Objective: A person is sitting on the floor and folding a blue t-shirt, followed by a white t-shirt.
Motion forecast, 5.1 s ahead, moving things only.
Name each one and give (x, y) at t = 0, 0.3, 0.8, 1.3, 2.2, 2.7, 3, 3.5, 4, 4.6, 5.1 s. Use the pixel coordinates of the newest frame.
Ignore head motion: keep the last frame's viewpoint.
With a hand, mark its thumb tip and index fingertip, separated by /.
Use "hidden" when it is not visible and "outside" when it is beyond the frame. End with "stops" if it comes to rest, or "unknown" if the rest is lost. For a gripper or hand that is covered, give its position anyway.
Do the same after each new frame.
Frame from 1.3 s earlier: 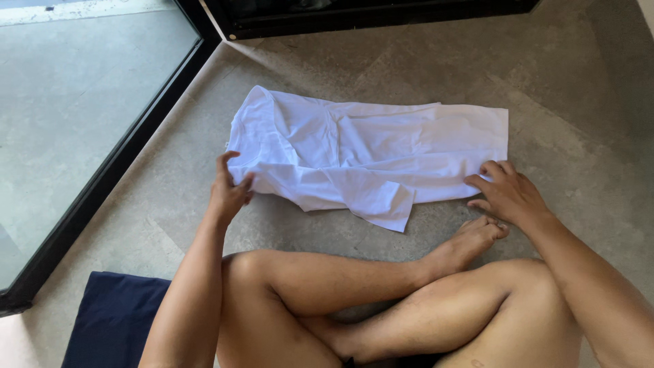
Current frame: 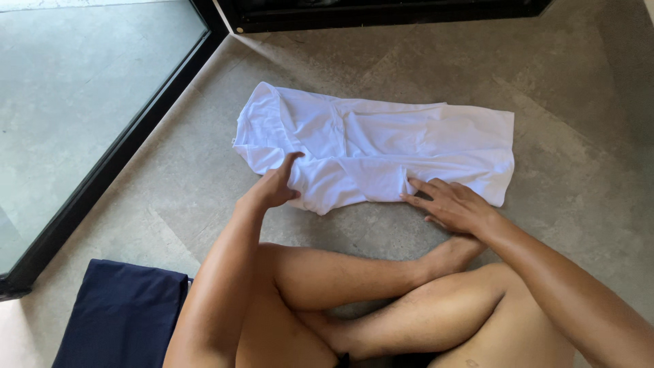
white long-sleeved t-shirt: (372, 151) (370, 168) (365, 172) (370, 161) (380, 146) (378, 154) (373, 163) (374, 172) (374, 170) (375, 180) (369, 183)
left hand: (297, 197)/(301, 157) (285, 229)/(299, 206) (274, 227)/(289, 194) (259, 155)/(242, 126) (259, 151)/(255, 122) (267, 144)/(264, 125) (277, 151)/(268, 120) (279, 209)/(273, 177) (296, 180)/(279, 154) (233, 255)/(255, 225) (238, 225)/(218, 208)
right hand: (429, 218)/(406, 197) (426, 214)/(432, 216) (444, 169)/(457, 120) (495, 209)/(486, 198) (527, 158)/(532, 147) (535, 151)/(566, 138) (485, 200)/(496, 163) (480, 206)/(508, 171) (481, 215)/(500, 174) (507, 210)/(494, 195) (512, 252)/(494, 212)

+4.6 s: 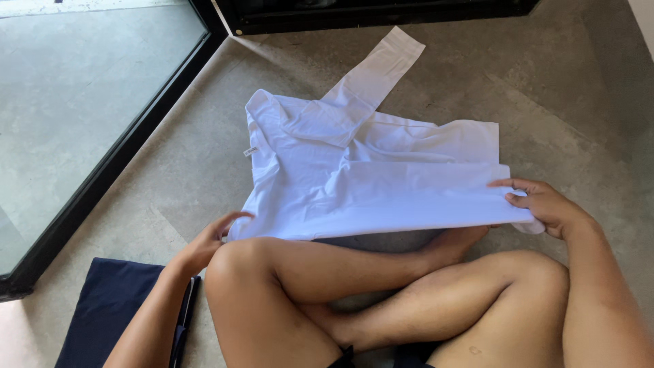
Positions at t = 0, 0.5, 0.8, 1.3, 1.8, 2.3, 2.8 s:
left hand: (235, 250)/(256, 220) (239, 221)/(219, 206) (227, 214)/(227, 215) (238, 240)/(249, 220) (231, 228)/(240, 217) (230, 237)/(233, 238) (238, 200)/(213, 184)
right hand: (505, 200)/(491, 187) (510, 241)/(492, 203) (513, 221)/(501, 201) (519, 218)/(509, 199) (524, 187)/(527, 186) (518, 203)/(516, 203) (488, 186)/(522, 154)

